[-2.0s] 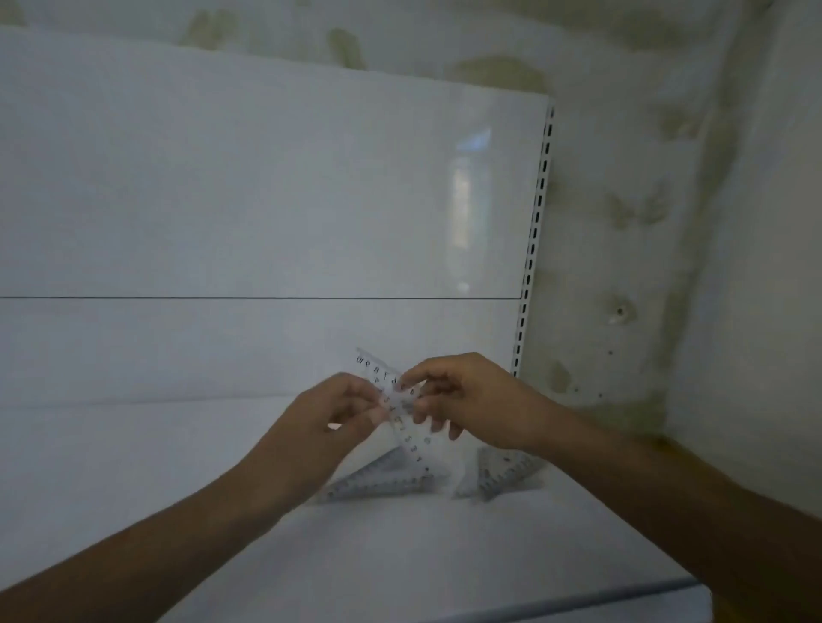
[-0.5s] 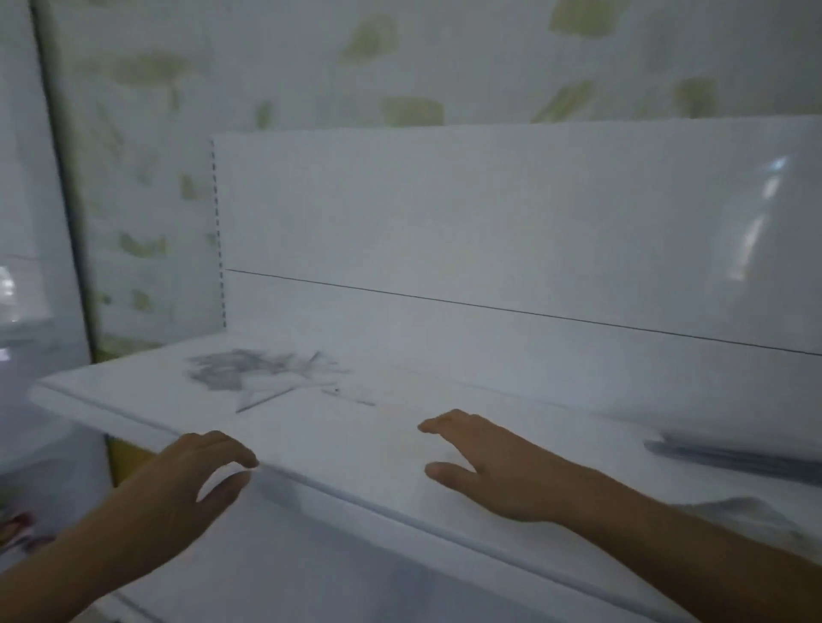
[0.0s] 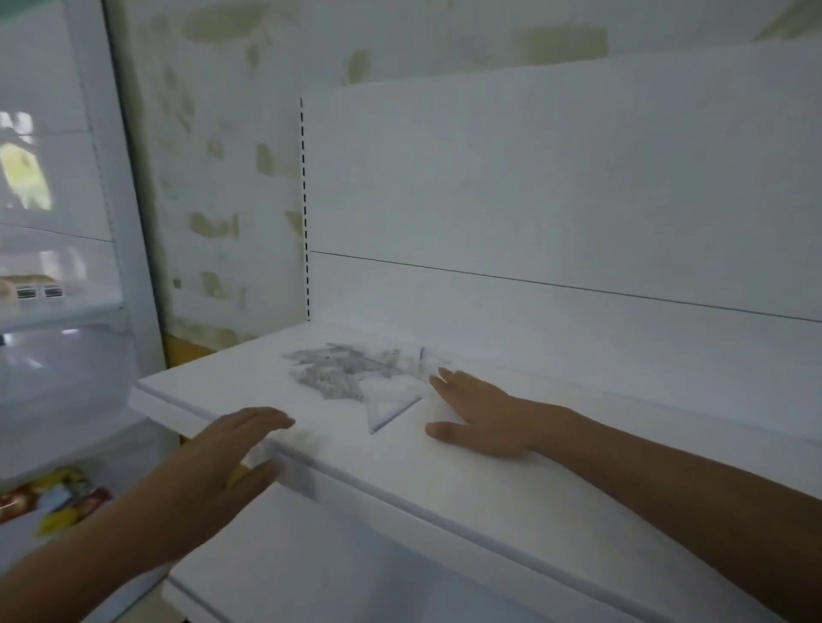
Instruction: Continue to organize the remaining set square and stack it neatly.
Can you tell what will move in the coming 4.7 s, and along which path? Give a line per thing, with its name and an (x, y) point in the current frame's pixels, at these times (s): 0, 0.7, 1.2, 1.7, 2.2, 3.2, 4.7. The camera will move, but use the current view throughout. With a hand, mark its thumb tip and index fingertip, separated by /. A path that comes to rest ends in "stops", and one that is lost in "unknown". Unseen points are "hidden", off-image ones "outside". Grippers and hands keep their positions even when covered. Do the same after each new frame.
small clear set square: (388, 410) (388, 410) (388, 410) (388, 410) (405, 392) (440, 364) outside
clear set square with black numbers: hidden (375, 349) (375, 349) (386, 349) (398, 350) (387, 333) outside
left hand: (292, 460)/(311, 424) (380, 367)/(395, 349) (360, 363)/(379, 368) (417, 377)/(415, 362) (400, 344)/(412, 357) (399, 336)/(415, 342) outside
right hand: (426, 427)/(433, 374) (414, 375)/(406, 373) (454, 378)/(453, 373) (461, 396)/(468, 392) (441, 393)/(452, 381) (506, 402)/(517, 410) outside

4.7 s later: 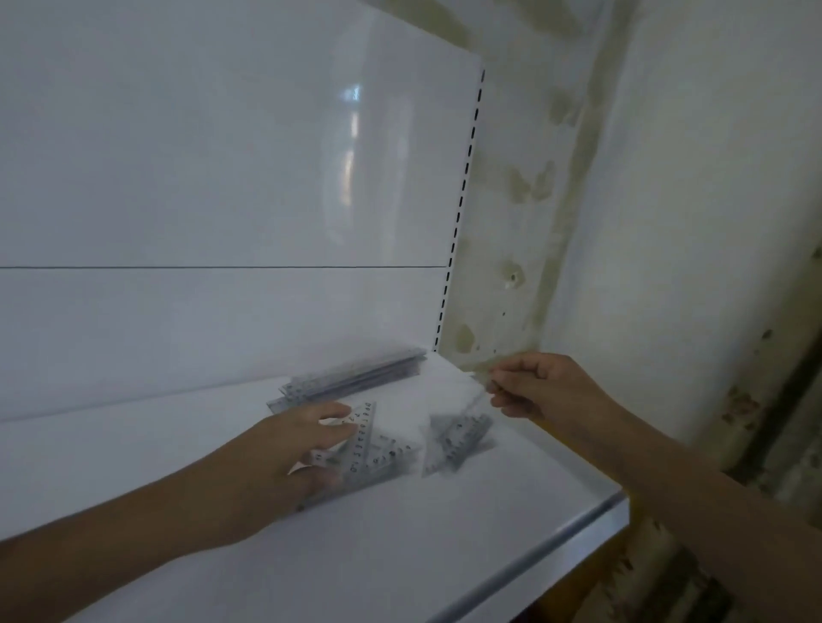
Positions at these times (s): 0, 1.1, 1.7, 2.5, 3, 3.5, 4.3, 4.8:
small clear set square: (467, 414) (561, 421) (552, 420) (539, 415) (558, 414) (547, 421) hidden hidden
clear set square with black numbers: (347, 439) (468, 407) (431, 415) (375, 452) (398, 452) (378, 452) (382, 457) hidden
left hand: (338, 482)/(371, 421) (418, 380)/(440, 371) (403, 406)/(394, 400) (327, 422)/(375, 428) (447, 463)/(357, 412) (372, 464)/(372, 405) (343, 470)/(298, 412) unknown
right hand: (495, 376)/(487, 375) (482, 425)/(479, 421) (479, 428)/(481, 424) (480, 427)/(482, 423) (480, 462)/(428, 403) (461, 457)/(424, 408) (436, 432)/(404, 383) unknown

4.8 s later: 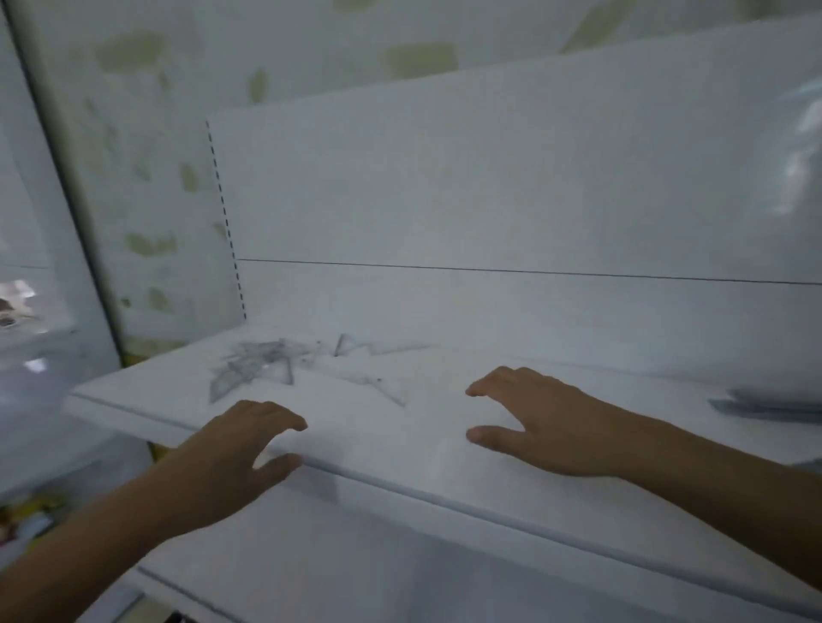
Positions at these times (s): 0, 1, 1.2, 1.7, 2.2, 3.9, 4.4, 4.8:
small clear set square: hidden hidden hidden (299, 357) (313, 353) (788, 427) outside outside
left hand: (307, 459)/(311, 440) (286, 359)/(281, 358) (275, 354)/(283, 356) (255, 349)/(272, 340) (265, 337)/(281, 339) (766, 390)/(736, 412) outside outside
right hand: (467, 429)/(459, 386) (311, 366)/(315, 366) (322, 372)/(324, 373) (216, 407)/(303, 385) (324, 468)/(324, 444) outside outside outside

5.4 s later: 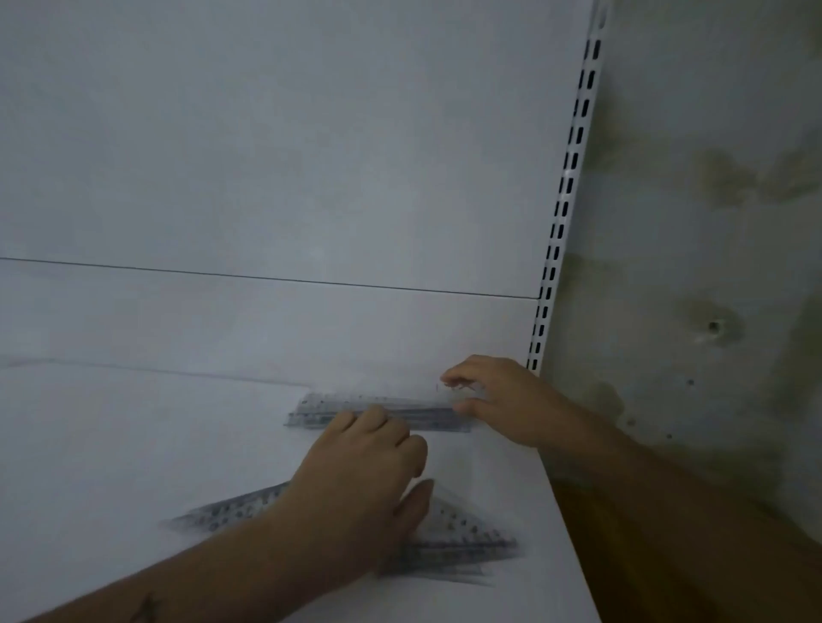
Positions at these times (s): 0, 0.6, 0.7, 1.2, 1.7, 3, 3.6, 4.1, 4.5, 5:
clear straight ruler: (405, 396) (382, 400) (382, 400) hidden hidden hidden hidden hidden hidden hidden
clear set square with fine markings: hidden hidden hidden hidden hidden outside (6, 509) (267, 431) (305, 421) (447, 481)
clear plastic set square: outside outside outside outside outside outside outside (335, 565) (411, 523) (423, 537)
left hand: (430, 491)/(409, 490) (144, 452)/(148, 474) (54, 467)/(61, 482) outside outside outside outside (242, 436)/(266, 404) (280, 417)/(294, 402) (414, 451)/(426, 449)
right hand: (449, 400)/(438, 375) (406, 401)/(402, 369) (357, 393)/(357, 365) outside outside outside outside (372, 599)/(404, 482) (443, 561)/(444, 466) (488, 567)/(490, 432)

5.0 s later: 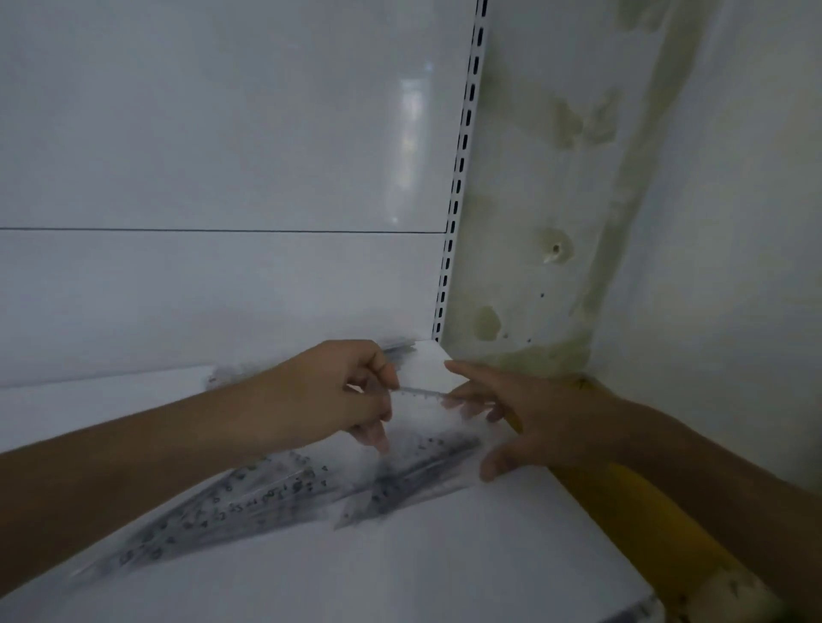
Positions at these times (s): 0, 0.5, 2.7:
clear set square with fine markings: (417, 411) (385, 394) hidden
left hand: (377, 394)/(389, 388) (347, 380)/(355, 379) unknown
right hand: (470, 470)/(441, 358) (446, 435)/(410, 395) unknown

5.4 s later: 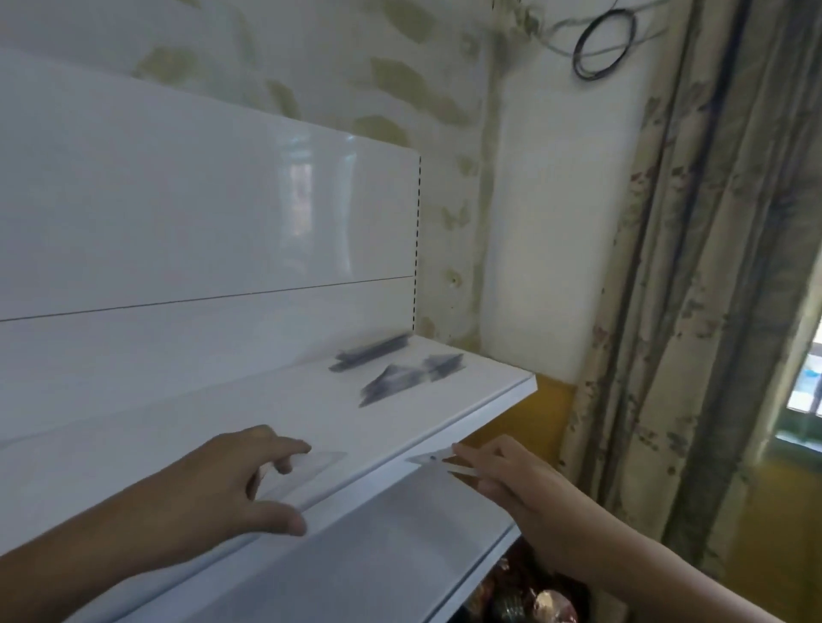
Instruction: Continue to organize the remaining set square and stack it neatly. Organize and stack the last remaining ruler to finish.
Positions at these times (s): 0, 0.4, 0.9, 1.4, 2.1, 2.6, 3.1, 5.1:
small clear set square: (302, 473) (403, 379) (458, 339) (441, 355) (441, 361) hidden hidden hidden
clear set square with black dot: (443, 462) (499, 410) (478, 370) (465, 344) (439, 356) hidden hidden hidden
left hand: (315, 535)/(328, 452) (424, 398)/(415, 373) (475, 351)/(454, 346) (462, 357)/(434, 346) (382, 376)/(350, 381) (165, 513)/(109, 506) outside (273, 590)/(286, 462)
right hand: (470, 476)/(439, 446) (525, 463)/(512, 461) unknown

